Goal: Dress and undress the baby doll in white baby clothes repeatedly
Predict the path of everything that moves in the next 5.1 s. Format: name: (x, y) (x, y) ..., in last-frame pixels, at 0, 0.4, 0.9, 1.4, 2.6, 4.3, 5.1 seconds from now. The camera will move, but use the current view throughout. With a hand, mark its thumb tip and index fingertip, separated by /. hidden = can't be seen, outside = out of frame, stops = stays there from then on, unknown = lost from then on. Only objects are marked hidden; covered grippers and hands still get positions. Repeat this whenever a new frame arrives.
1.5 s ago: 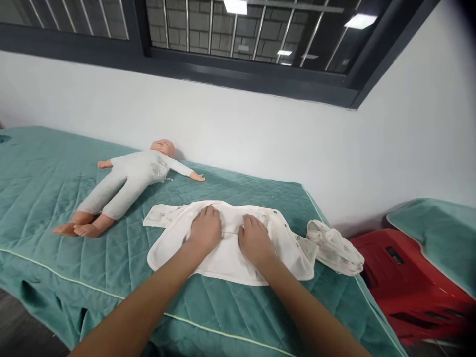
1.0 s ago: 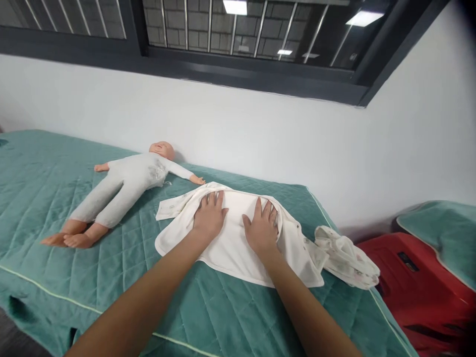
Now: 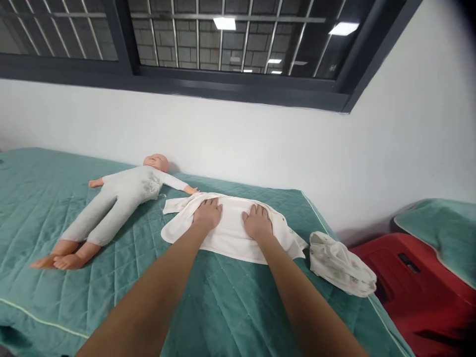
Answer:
baby doll: (129, 186) (129, 186) (129, 186) (129, 186) (129, 186) (129, 186) (143, 179)
white baby shirt: (233, 226) (232, 224) (231, 224) (233, 225) (230, 228) (221, 222) (221, 222)
left hand: (221, 204)/(216, 198) (220, 212)/(211, 202) (218, 222)/(210, 210) (219, 217)/(214, 205) (218, 202)/(213, 198) (153, 207)/(156, 204) (113, 170)/(135, 187)
right hand: (245, 212)/(254, 205) (245, 211)/(254, 203) (242, 220)/(245, 207) (242, 242)/(245, 227) (237, 206)/(248, 199) (222, 228)/(225, 230) (148, 149)/(166, 144)

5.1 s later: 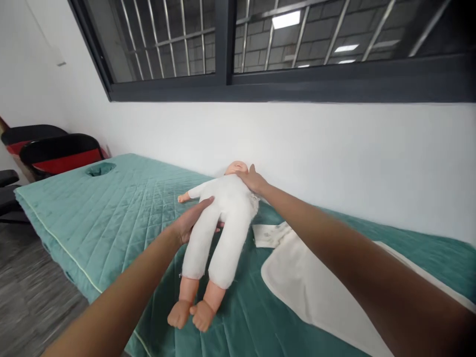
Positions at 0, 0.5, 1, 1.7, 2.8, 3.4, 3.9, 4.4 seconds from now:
baby doll: (228, 201) (397, 292) (400, 296) (369, 297) (384, 302) (385, 303) (380, 290) hidden
white baby shirt: (316, 278) (316, 278) (316, 278) (300, 283) (305, 278) (308, 272) (307, 273) (306, 276)
left hand: (215, 196)/(226, 214) (390, 295)/(373, 282) (357, 261)/(350, 275) (301, 247)/(298, 241) (292, 236)/(293, 237) (298, 241)/(294, 236) (303, 246)/(297, 243) (307, 241)/(306, 238)
right hand: (237, 169)/(252, 162) (406, 227)/(431, 217) unknown

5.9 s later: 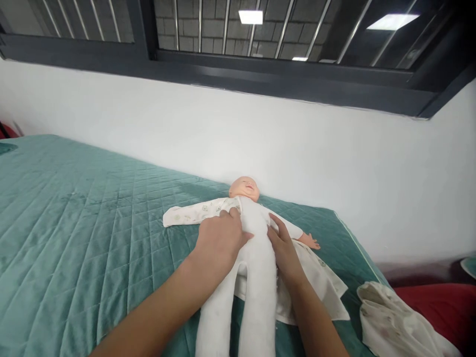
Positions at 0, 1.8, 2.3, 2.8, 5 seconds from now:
baby doll: (254, 246) (254, 247) (252, 269) (248, 257) hidden
white baby shirt: (216, 210) (230, 249) (230, 217) (296, 272) (251, 248)
left hand: (249, 233)/(234, 224) (255, 199)/(256, 205) (308, 238)/(307, 233) (299, 231)/(303, 224) unknown
right hand: (265, 225)/(269, 215) (270, 229)/(273, 217) (268, 232)/(261, 220) (304, 251)/(291, 249) (278, 232)/(277, 205)

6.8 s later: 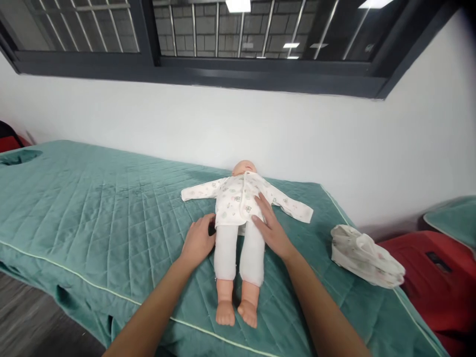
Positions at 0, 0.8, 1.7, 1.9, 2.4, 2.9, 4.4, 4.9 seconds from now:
left hand: (218, 229)/(218, 218) (209, 228)/(211, 227) (185, 194)/(185, 181) (184, 193)/(185, 184) (181, 193)/(182, 188) (182, 191)/(183, 184) (217, 230)/(223, 208) (224, 221)/(228, 213)
right hand: (254, 216)/(255, 196) (282, 236)/(276, 231) (284, 198)/(287, 200) (287, 198)/(287, 200) (296, 200)/(293, 196) (308, 202)/(308, 198) (268, 234)/(265, 220) (263, 233)/(262, 226)

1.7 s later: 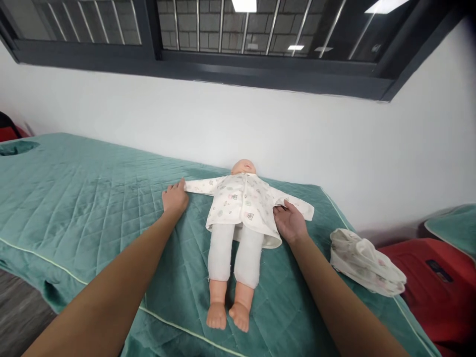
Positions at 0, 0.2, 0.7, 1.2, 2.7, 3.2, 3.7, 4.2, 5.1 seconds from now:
white baby shirt: (243, 201) (243, 202) (242, 200) (243, 201) (241, 203) (244, 202) (240, 201) (240, 201) (168, 226)
white baby pants: (366, 263) (366, 263) (366, 263) (366, 263) (366, 263) (366, 263) (366, 263) (366, 263) (313, 260)
left hand: (182, 192)/(183, 179) (180, 191)/(183, 182) (178, 191)/(179, 186) (179, 190)/(181, 183) (213, 230)/(219, 208) (220, 221)/(225, 213) (192, 207)/(191, 218) (191, 219)/(187, 235) (256, 268)/(256, 240)
right hand: (283, 200)/(286, 202) (286, 200)/(286, 201) (295, 202)/(292, 198) (307, 205)/(307, 200) (265, 236)/(262, 221) (260, 234)/(259, 227) (282, 227)/(283, 231) (296, 250)/(294, 253) (330, 271)/(327, 247)

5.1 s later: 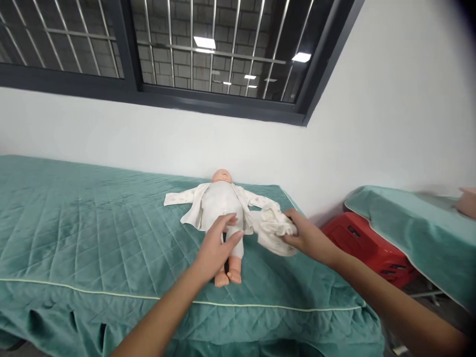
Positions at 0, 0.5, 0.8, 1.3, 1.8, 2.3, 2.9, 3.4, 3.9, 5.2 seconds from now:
white baby pants: (273, 228) (219, 232) (208, 235) (209, 232) (217, 242) (220, 253) (218, 248) (222, 253) (223, 252) (233, 277)
left hand: (239, 232)/(237, 218) (222, 182)/(226, 186) (208, 153)/(209, 135) (244, 157)/(243, 152) (224, 181)/(207, 190) (233, 214)/(232, 216) (236, 214)/(237, 209) (233, 243)/(239, 232) (228, 239)/(235, 232) (247, 255)/(247, 254)
right hand: (282, 231)/(279, 218) (236, 235)/(220, 212) (215, 219)/(213, 186) (255, 138)/(251, 152) (235, 196)/(239, 205) (240, 210)/(235, 191) (238, 196)/(224, 203) (239, 198)/(225, 205) (233, 217)/(223, 214) (244, 258)/(236, 254)

